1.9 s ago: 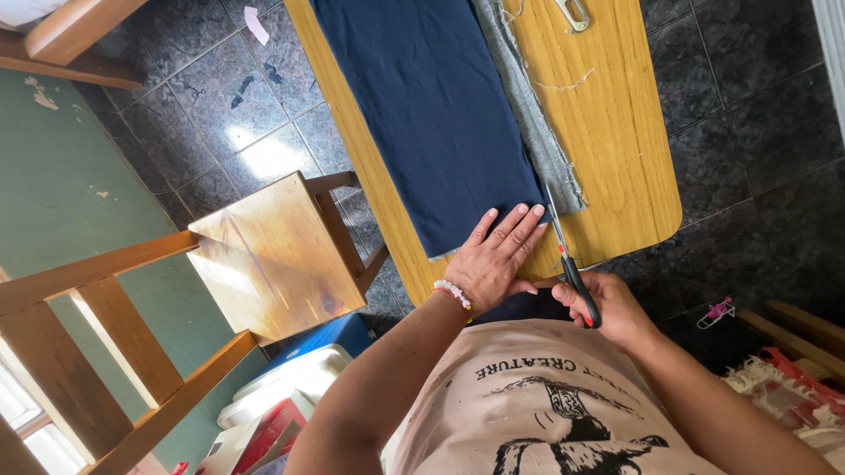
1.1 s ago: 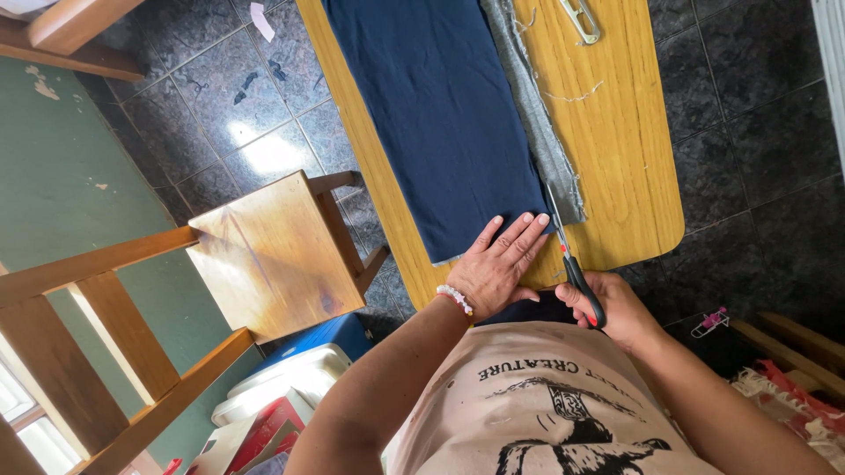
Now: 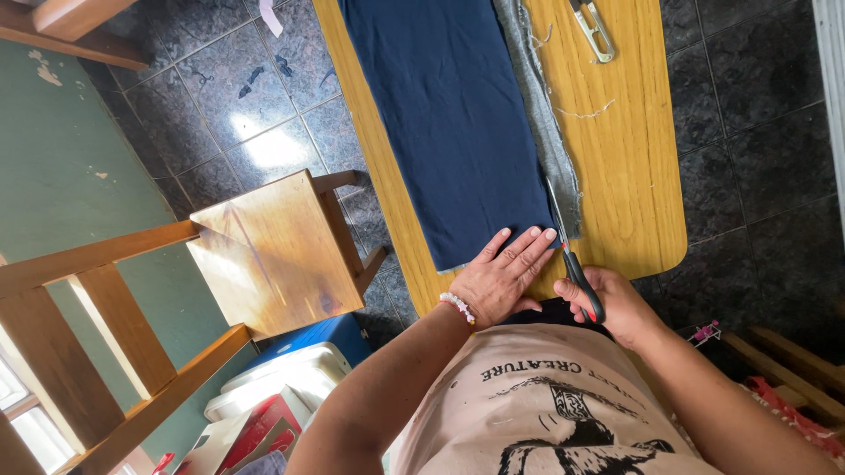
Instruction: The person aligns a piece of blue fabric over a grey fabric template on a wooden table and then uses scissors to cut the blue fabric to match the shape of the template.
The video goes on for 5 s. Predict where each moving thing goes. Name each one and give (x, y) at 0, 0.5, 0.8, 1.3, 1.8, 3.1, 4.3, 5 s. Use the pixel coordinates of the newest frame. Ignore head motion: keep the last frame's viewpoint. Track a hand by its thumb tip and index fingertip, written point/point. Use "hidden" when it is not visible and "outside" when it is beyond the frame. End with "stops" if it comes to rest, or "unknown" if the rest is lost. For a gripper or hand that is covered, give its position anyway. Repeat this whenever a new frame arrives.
black and red handled scissors: (569, 253) (565, 246) (566, 244) (564, 237) (561, 227) (557, 206) (555, 200) (552, 194)
left hand: (541, 311)/(553, 247) (540, 309)/(553, 247) (540, 307)/(553, 248) (540, 307)/(553, 249) (541, 306)/(553, 248) (540, 306)/(552, 248) (529, 296)/(551, 244) (532, 295)/(552, 252)
right hand: (554, 280)/(569, 299) (552, 272)/(572, 292) (552, 270)/(572, 293) (549, 262)/(570, 286) (547, 252)/(568, 275) (542, 231)/(558, 256) (537, 234)/(559, 251) (536, 221)/(557, 245)

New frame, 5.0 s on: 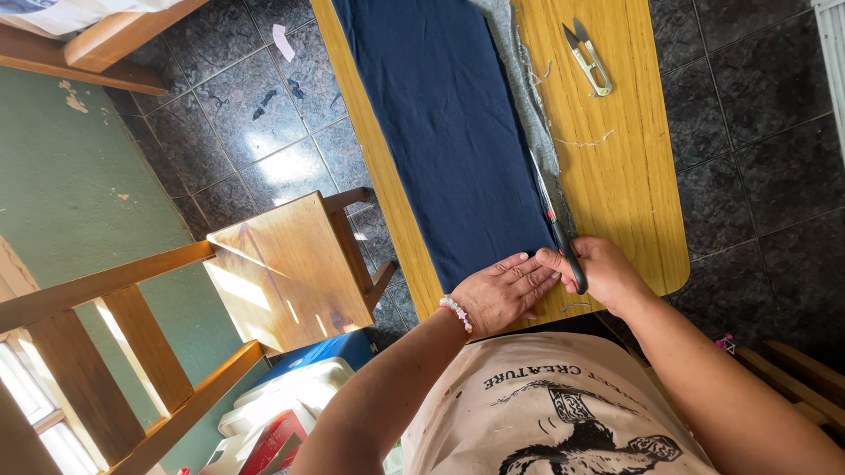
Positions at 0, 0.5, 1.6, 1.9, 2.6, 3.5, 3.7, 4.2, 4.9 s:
black and red handled scissors: (554, 222) (554, 215) (552, 203) (553, 202) (551, 194) (545, 180) (545, 177) (544, 171) (543, 162)
right hand: (539, 248)/(561, 270) (536, 241)/(557, 266) (535, 227)/(556, 253) (537, 225)/(558, 250) (534, 220)/(555, 244) (527, 201)/(547, 229) (530, 201)/(549, 228) (527, 193)/(547, 223) (528, 187)/(550, 216)

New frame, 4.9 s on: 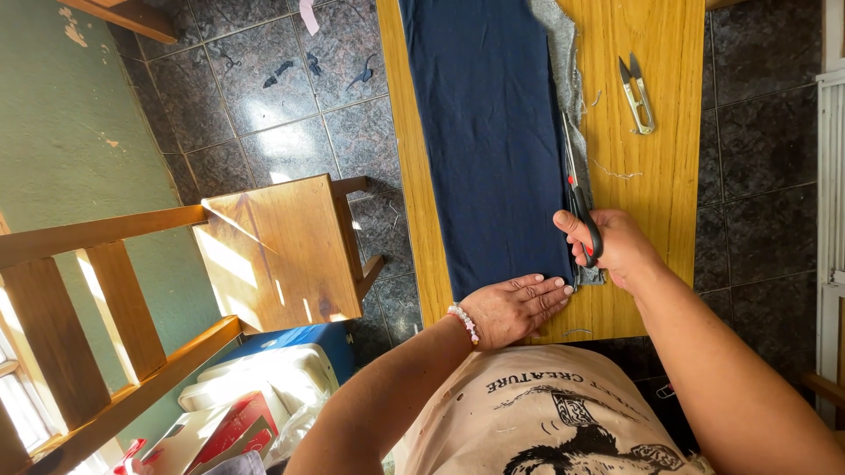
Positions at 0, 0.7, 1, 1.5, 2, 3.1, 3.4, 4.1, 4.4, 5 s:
black and red handled scissors: (574, 187) (574, 178) (574, 171) (573, 165) (570, 156) (568, 137) (570, 137) (566, 128) (566, 123) (561, 115)
right hand: (556, 209)/(571, 240) (553, 198)/(568, 231) (555, 193)/(570, 226) (553, 185)/(567, 219) (550, 176)/(566, 212) (549, 157)/(565, 194) (552, 157)/(569, 193) (544, 148)/(563, 185) (543, 143)/(563, 180) (538, 134)/(558, 173)

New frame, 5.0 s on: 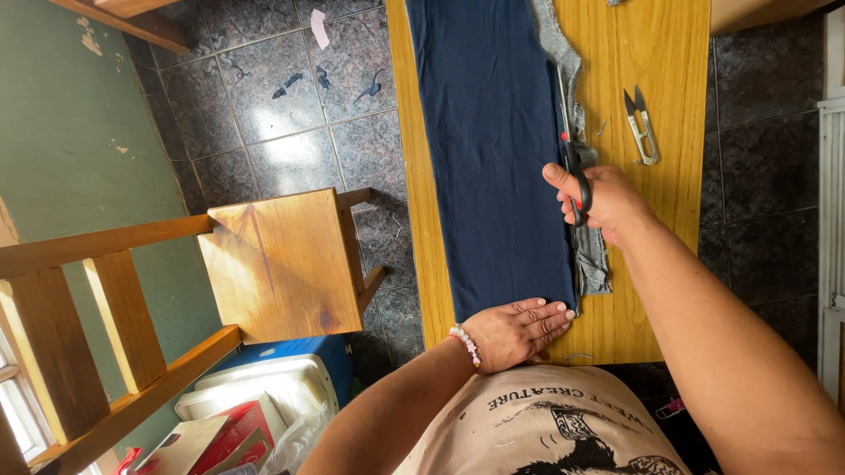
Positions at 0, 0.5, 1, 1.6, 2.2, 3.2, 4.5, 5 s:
black and red handled scissors: (568, 144) (569, 136) (567, 129) (567, 123) (564, 119) (637, 302) (582, 415) (592, 438)
left hand: (545, 360)/(568, 325) (545, 360)/(569, 325) (545, 360)/(568, 325) (544, 360)/(567, 326) (543, 360)/(566, 325) (537, 316)/(552, 271) (545, 247)/(582, 169) (541, 236)/(576, 166)
right hand: (544, 162)/(563, 199) (546, 152)/(562, 192) (543, 148)/(561, 188) (543, 141)/(561, 182) (540, 136)/(558, 177) (625, 333)/(630, 359) (549, 421)/(544, 425) (549, 443)/(545, 445)

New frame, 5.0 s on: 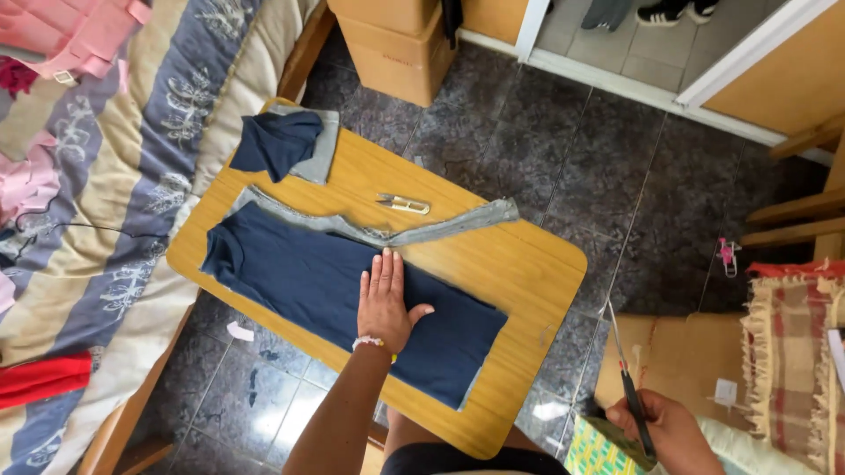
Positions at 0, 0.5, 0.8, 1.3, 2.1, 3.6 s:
black and red handled scissors: (625, 372) (536, 360) (486, 338) (424, 269) (388, 248) (389, 241)
left hand: (431, 305)/(394, 257) (387, 316)/(357, 254) (372, 307)/(349, 244) (355, 305)/(341, 240) (337, 309)/(336, 248) (337, 306)/(339, 250)
right hand: (608, 412)/(614, 417) (513, 396)/(520, 394) (458, 374)/(473, 377) (420, 304)/(447, 295) (387, 275)/(417, 263) (404, 250)/(421, 231)

